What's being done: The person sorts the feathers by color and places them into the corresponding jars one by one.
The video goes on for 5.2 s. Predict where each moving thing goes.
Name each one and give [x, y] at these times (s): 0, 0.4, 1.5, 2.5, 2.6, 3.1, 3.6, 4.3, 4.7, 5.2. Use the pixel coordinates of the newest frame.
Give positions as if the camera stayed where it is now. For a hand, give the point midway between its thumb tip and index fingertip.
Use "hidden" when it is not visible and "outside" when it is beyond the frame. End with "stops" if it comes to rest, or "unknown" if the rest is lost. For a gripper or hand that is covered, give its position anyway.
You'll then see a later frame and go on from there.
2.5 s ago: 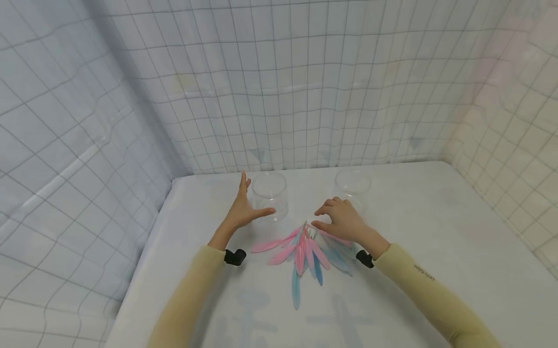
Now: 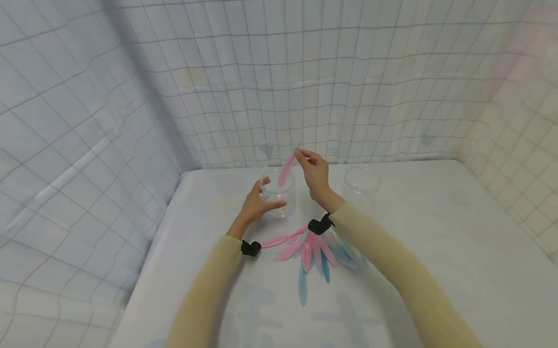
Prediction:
pink feather: [286, 170] [280, 194] [280, 194] hidden hidden hidden hidden hidden hidden hidden
pink feather: [327, 251] [327, 251] [326, 239] [293, 172] [290, 174] [281, 192] [281, 192] [281, 192] hidden hidden
pink feather: [290, 250] [290, 250] [290, 250] [290, 250] [290, 250] [290, 250] [290, 250] [290, 247] [288, 221] [289, 176]
right hand: [288, 152] [290, 181] [309, 228] [297, 154] [293, 157] [297, 173] [299, 221] [302, 236] [305, 222] [303, 182]

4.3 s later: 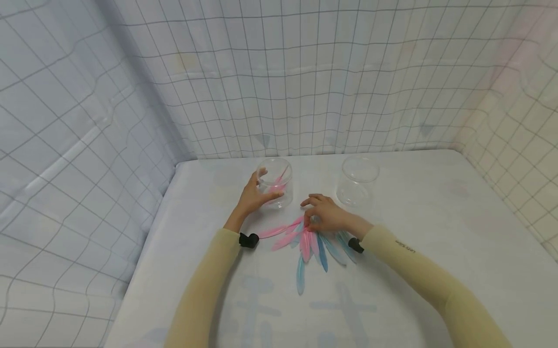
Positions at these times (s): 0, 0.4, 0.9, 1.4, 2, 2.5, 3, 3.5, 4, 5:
pink feather: [287, 239] [285, 213] [285, 167] [278, 181] [277, 186] hidden hidden hidden hidden hidden
pink feather: [305, 246] [305, 246] [305, 246] [305, 246] [305, 246] [305, 246] [307, 246] [320, 235] [299, 187] [279, 182]
right hand: [299, 228] [301, 214] [300, 173] [285, 171] [295, 212] [295, 225] [297, 228] [298, 219] [287, 173] [279, 170]

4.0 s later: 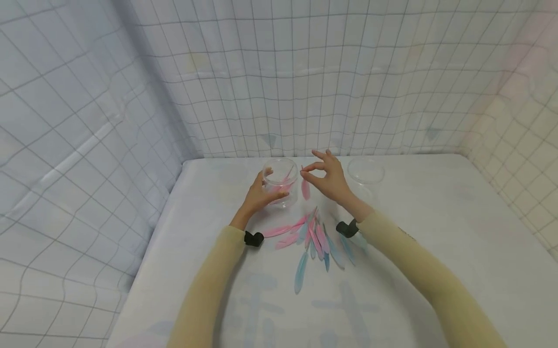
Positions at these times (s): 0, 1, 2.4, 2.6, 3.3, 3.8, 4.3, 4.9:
pink feather: [305, 188] [286, 182] [283, 187] hidden hidden hidden hidden hidden
pink feather: [316, 243] [316, 243] [317, 244] [317, 241] [313, 227] [298, 173] [284, 184] hidden
right hand: [294, 173] [285, 170] [300, 225] [298, 227] [300, 206] [304, 158] [287, 159] [303, 200]

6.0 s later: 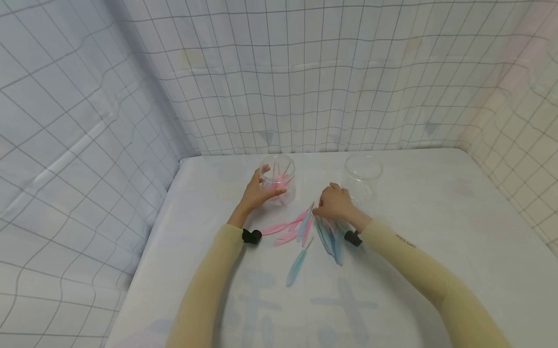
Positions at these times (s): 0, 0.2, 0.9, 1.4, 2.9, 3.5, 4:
pink feather: [330, 223] [328, 215] [287, 163] [280, 182] hidden hidden hidden
pink feather: [307, 230] [307, 230] [307, 230] [307, 230] [317, 226] [305, 184] [287, 164]
right hand: [310, 212] [308, 199] [285, 145] [286, 167] [304, 213] [304, 163] [292, 148]

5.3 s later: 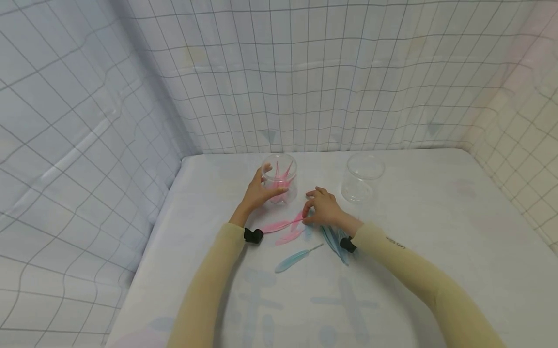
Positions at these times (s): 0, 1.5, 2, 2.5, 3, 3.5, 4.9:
pink feather: [279, 226] [284, 159] [281, 177] [282, 184] hidden hidden hidden
pink feather: [296, 221] [296, 221] [296, 221] [296, 221] [298, 218] [289, 205] [282, 181]
right hand: [295, 219] [316, 157] [289, 152] [303, 181] [301, 203] [303, 210] [292, 163]

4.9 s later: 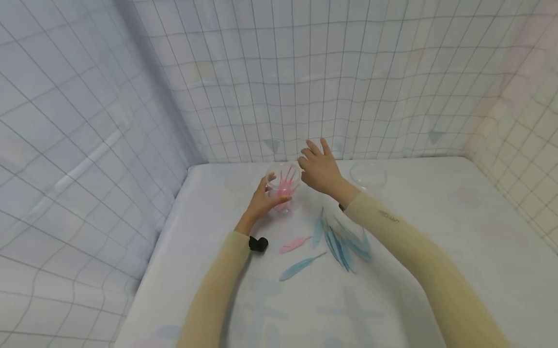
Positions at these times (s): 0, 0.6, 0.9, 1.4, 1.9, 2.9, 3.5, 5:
clear plastic jar: [284, 188] [285, 188] [284, 187] [284, 186] [284, 188] hidden [282, 189] [257, 187]
pink feather: [295, 245] [295, 245] [294, 244] [293, 246] [296, 194] [288, 187] hidden hidden
right hand: [295, 171] [303, 231] [303, 238] [304, 239] [307, 183] [299, 174] [322, 204] [372, 211]

